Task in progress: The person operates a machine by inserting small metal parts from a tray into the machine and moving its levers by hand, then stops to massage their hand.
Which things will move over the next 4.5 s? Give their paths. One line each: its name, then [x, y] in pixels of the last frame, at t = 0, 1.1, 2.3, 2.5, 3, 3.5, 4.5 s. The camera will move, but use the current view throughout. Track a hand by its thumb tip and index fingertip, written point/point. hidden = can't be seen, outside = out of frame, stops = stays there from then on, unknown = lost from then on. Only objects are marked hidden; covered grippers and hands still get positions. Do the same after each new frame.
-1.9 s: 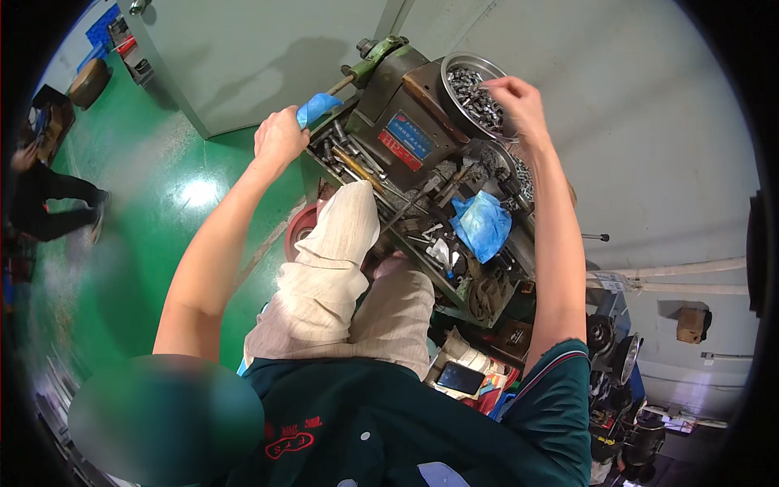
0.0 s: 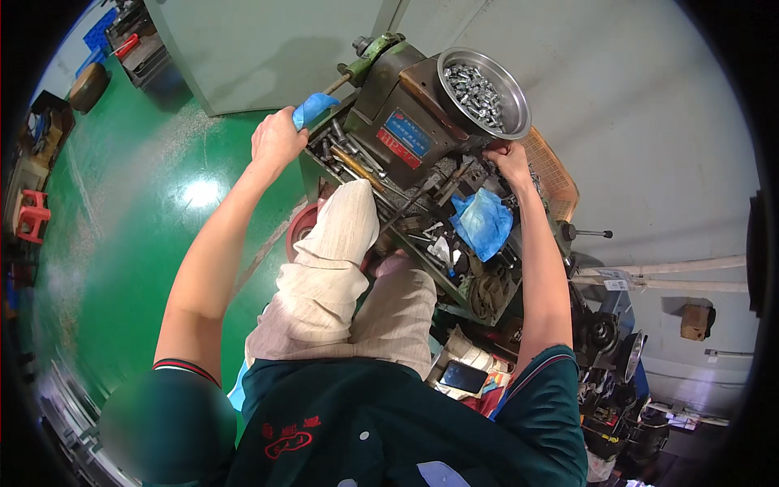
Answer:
lever with blue-wrapped handle: [314, 107] [285, 86] stops
steel lever with black knob: [593, 233] [593, 233] [581, 268] stops
left hand: [300, 130]/[293, 119] [255, 103]/[260, 98] stops
right hand: [485, 155]/[486, 150] [486, 153]/[485, 142] [589, 286]/[589, 300] [587, 288]/[588, 302] [585, 288]/[589, 299] stops

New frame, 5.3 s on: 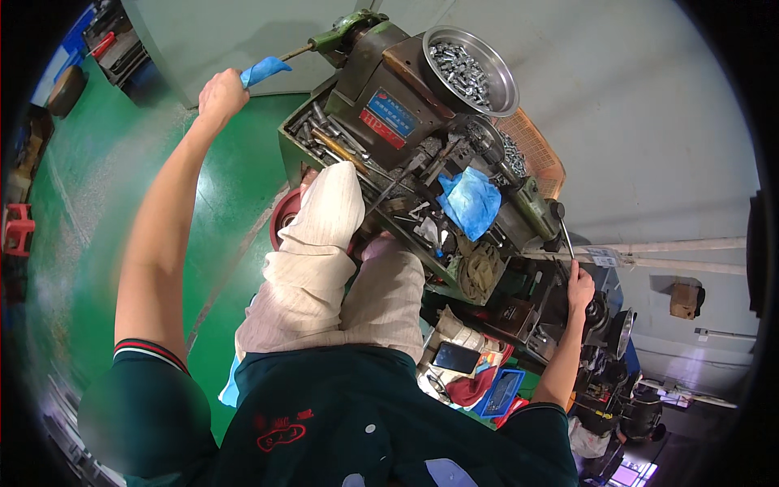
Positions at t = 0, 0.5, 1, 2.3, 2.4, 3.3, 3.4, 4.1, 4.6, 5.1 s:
lever with blue-wrapped handle: [265, 69] [265, 70] [265, 70] [266, 69] [263, 71] [264, 70] [265, 70] [294, 91] stops
steel lever with black knob: [568, 243] [568, 243] [567, 244] [582, 232] stops
left hand: [239, 90]/[239, 80] [239, 90]/[240, 79] [238, 89]/[239, 81] [236, 91]/[238, 82] [236, 91]/[238, 82] [237, 92]/[239, 83] [237, 92]/[240, 84] [276, 116]/[271, 100] stops
right hand: [575, 260]/[574, 274] [574, 260]/[574, 274] [574, 260]/[573, 276] [548, 171]/[555, 168] [535, 161]/[541, 159] [469, 128]/[474, 123] [469, 127]/[473, 120] [469, 130]/[474, 124] [540, 125]/[549, 124] [483, 75]/[485, 73]

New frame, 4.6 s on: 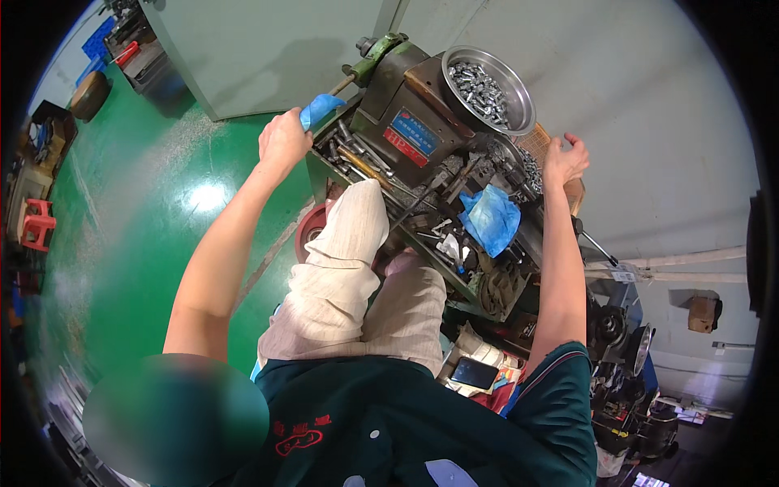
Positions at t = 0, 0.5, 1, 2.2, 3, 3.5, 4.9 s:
lever with blue-wrapped handle: [321, 108] [320, 109] [320, 108] [321, 109] [317, 108] [315, 107] [290, 87]
steel lever with black knob: [599, 247] [599, 247] [599, 247] [599, 247] [599, 247] [599, 247] [587, 259]
small metal part: hidden hidden [488, 102] [503, 141] [485, 149] [485, 149] hidden
right hand: [558, 141]/[567, 140] [501, 94]/[503, 91] [490, 99]/[492, 98] [506, 145]/[510, 144] [488, 147]/[491, 142] [489, 150]/[490, 145] [593, 279]/[596, 294]

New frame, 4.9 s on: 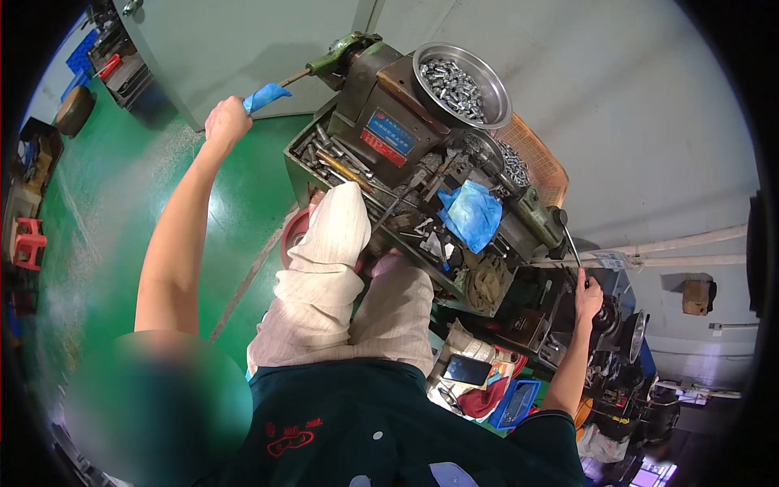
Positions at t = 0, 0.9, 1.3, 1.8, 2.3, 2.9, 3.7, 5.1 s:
lever with blue-wrapped handle: [267, 95] [268, 95] [268, 95] [268, 96] [268, 97] [269, 97] [298, 115] [297, 113]
steel lever with black knob: [573, 250] [572, 250] [571, 251] [577, 233] [586, 238] stops
left hand: [241, 116]/[244, 107] [243, 116]/[245, 108] [243, 116]/[245, 108] [243, 117]/[246, 107] [244, 117]/[245, 110] [247, 118]/[247, 109] [282, 143]/[276, 129] [281, 139]/[275, 127]
right hand: [582, 269]/[585, 284] [578, 271]/[583, 286] [577, 270]/[583, 286] [590, 233]/[604, 233] [493, 141]/[496, 140] [471, 140]/[473, 130] [470, 145]/[471, 132] [450, 105]/[448, 101]

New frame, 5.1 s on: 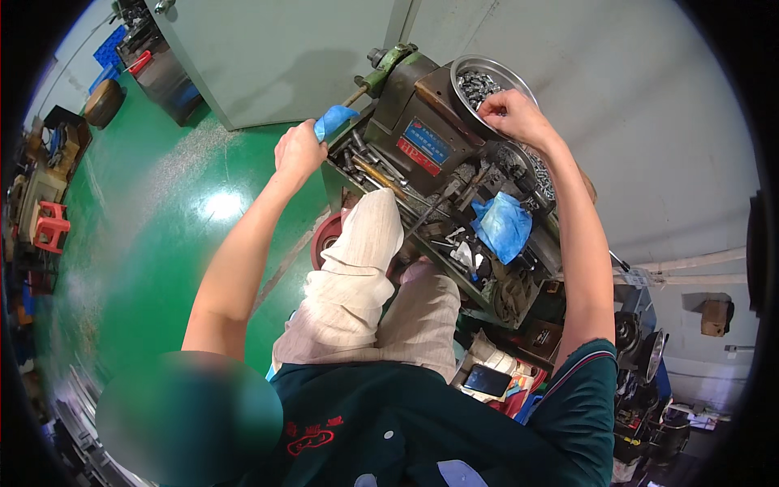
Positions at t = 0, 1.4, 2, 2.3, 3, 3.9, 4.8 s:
lever with blue-wrapped handle: [336, 118] [336, 119] [335, 118] [334, 119] [333, 119] [305, 99] [304, 98]
steel lever with black knob: [618, 259] [618, 259] [618, 259] [618, 259] [618, 259] [618, 259] [599, 261]
small metal part: [482, 114] [529, 92] [521, 150] [507, 152] hidden hidden hidden
left hand: [319, 142]/[314, 131] [321, 144]/[314, 132] [321, 144]/[314, 132] [320, 143]/[312, 131] [322, 143]/[312, 130] [276, 115]/[281, 109] [279, 117]/[281, 107]
right hand: [485, 117]/[483, 113] [533, 93]/[523, 82] [519, 148]/[521, 143] [505, 153]/[505, 140] [499, 157]/[500, 142] [528, 155]/[529, 155] [604, 278]/[607, 297]

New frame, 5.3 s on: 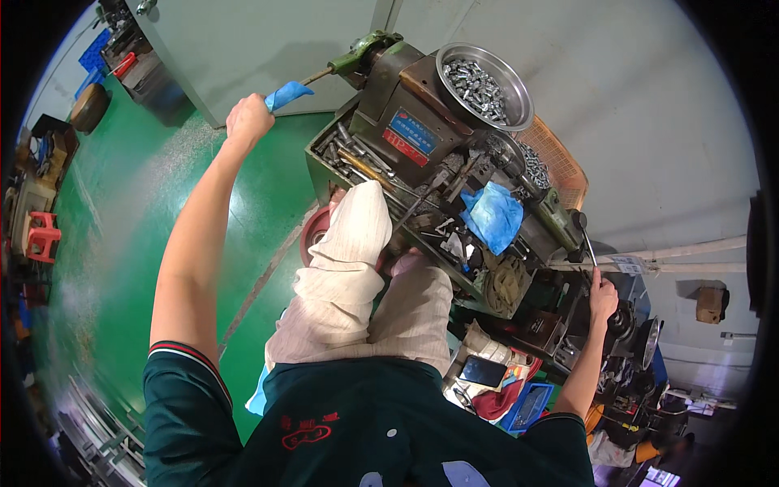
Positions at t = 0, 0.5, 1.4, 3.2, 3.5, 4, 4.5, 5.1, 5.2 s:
lever with blue-wrapped handle: [288, 93] [290, 93] [288, 95] [288, 96] [288, 95] [290, 95] [302, 102] [319, 113] [317, 113]
steel lever with black knob: [590, 250] [589, 249] [593, 247] [605, 233] stops
right hand: [596, 268]/[599, 285] [596, 267]/[597, 286] [600, 261]/[606, 274] [500, 147]/[503, 152] [497, 144]/[501, 146] [492, 142]/[494, 138] stops

